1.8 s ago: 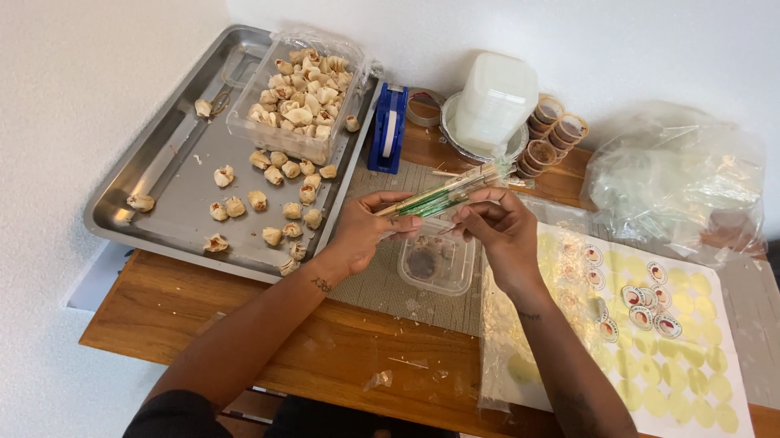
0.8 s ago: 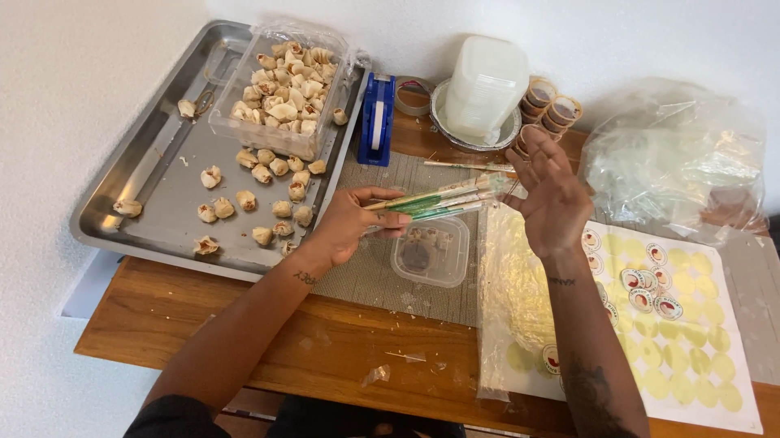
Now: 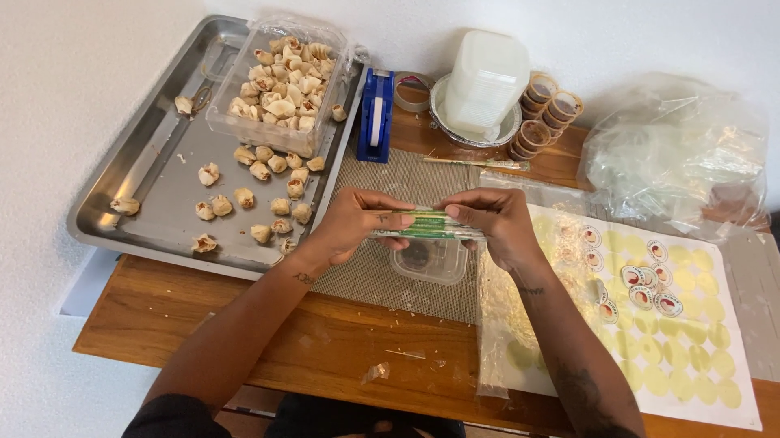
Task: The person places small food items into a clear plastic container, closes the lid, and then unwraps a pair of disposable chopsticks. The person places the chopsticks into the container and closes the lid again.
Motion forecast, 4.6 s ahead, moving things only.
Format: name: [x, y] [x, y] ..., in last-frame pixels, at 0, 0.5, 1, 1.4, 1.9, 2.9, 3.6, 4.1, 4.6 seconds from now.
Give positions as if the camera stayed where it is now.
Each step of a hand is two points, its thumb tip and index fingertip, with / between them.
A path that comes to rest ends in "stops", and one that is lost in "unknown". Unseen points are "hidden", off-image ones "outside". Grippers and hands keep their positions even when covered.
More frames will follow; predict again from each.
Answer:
bundle of wrapped chopsticks: [429, 225] [425, 226] [420, 196] [405, 200] [417, 177] [433, 177] [418, 182] [443, 213] [444, 214]
left hand: [411, 224]/[414, 205] [413, 224]/[416, 204] [369, 166]/[353, 147] [392, 193]/[414, 166] [424, 122]/[431, 153] [420, 116]/[431, 137] [431, 113]/[423, 172] [473, 144]/[456, 220] [464, 137]/[470, 224]
right hand: [446, 207]/[445, 198] [448, 208]/[443, 209] [453, 195]/[459, 179] [426, 210]/[438, 189] [455, 195]/[443, 195] [483, 193]/[490, 206] [495, 170]/[492, 157] [467, 185]/[482, 154] [466, 181]/[480, 183]

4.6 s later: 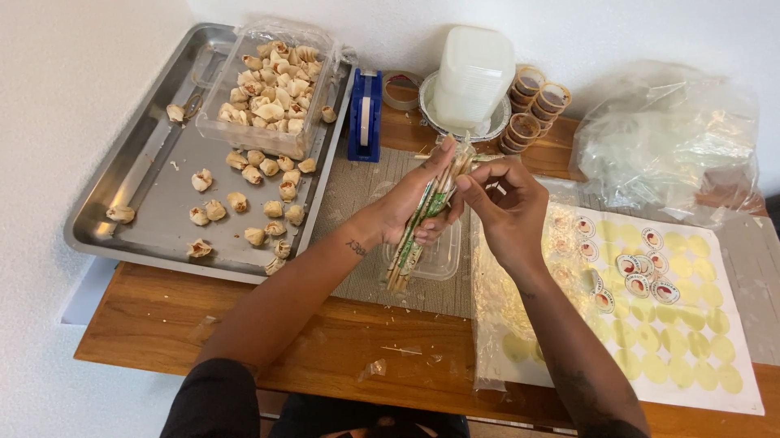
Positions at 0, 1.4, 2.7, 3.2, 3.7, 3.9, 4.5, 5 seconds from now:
bundle of wrapped chopsticks: [429, 212] [419, 192] [421, 205] [417, 199] [403, 178] [398, 174] [404, 187] [379, 144]
left hand: [445, 135]/[455, 221] [399, 191]/[384, 200] [406, 203]/[397, 212] [425, 203]/[413, 209] [386, 175]/[379, 192] [391, 176]/[379, 190] [432, 211]/[389, 205] [398, 100]/[385, 160]
right hand: [449, 178]/[463, 179] [486, 175]/[491, 218] [437, 190]/[446, 193] [438, 182]/[447, 188] [500, 174]/[504, 146] [473, 176]/[509, 180] [438, 205]/[448, 168] [535, 166]/[532, 191]

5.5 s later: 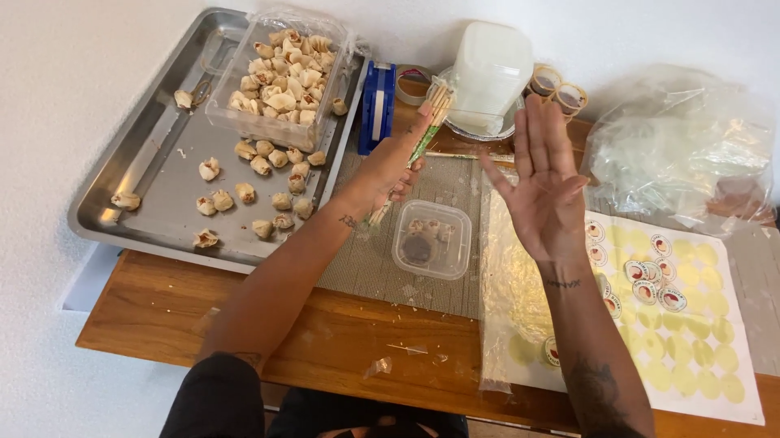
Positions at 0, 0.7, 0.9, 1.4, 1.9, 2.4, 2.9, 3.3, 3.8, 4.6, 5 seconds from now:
bundle of wrapped chopsticks: [412, 151] [428, 169] [431, 182] [424, 152] [407, 138] [429, 135] [462, 148] [427, 174] [425, 176] [434, 185] [430, 190]
thin rubber band: hidden [479, 179] [484, 191] [484, 150] [421, 99] [406, 83] [442, 103] hidden hidden hidden hidden
left hand: [429, 108]/[416, 168] [469, 161]/[417, 185] [474, 174]/[419, 198] [438, 132]/[424, 174] [405, 90]/[405, 160] [401, 104]/[455, 134] [473, 124]/[474, 116] [429, 128]/[437, 148] [419, 130]/[434, 147] [465, 155]/[481, 161] [418, 154]/[454, 160]
right hand: [588, 175]/[553, 106] [524, 162]/[488, 165] [531, 140]/[505, 187] [522, 172]/[532, 156] [531, 184]/[532, 167] [445, 193]/[467, 164] [497, 171]/[484, 164] [457, 191]/[459, 181] [458, 192]/[459, 182] [470, 194]/[473, 187] [465, 199]/[468, 193]

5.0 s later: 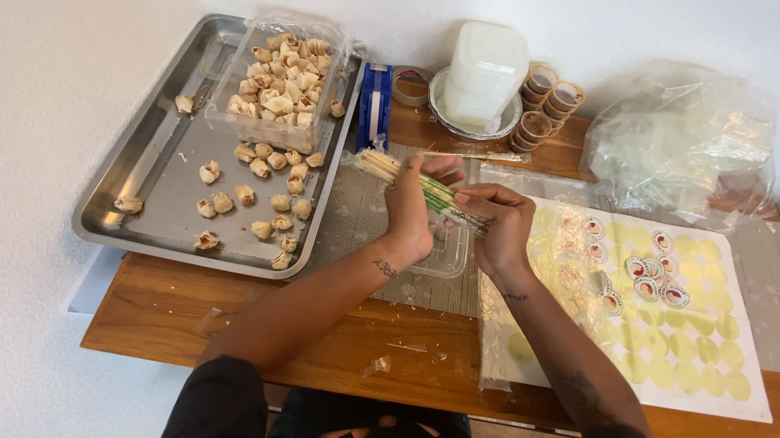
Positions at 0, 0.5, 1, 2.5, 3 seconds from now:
bundle of wrapped chopsticks: [427, 190] [428, 188] [453, 160] [492, 150] [485, 151]
thin rubber band: hidden hidden [452, 159] [491, 149] [476, 149]
left hand: [414, 154]/[449, 159] [418, 141]/[451, 138] [437, 121]/[437, 127] [458, 167]/[452, 172] [449, 163]/[449, 165]
right hand: [461, 198]/[465, 192] [462, 194]/[465, 187] [494, 170]/[494, 165] [550, 143]/[547, 154] [537, 149]/[529, 154]

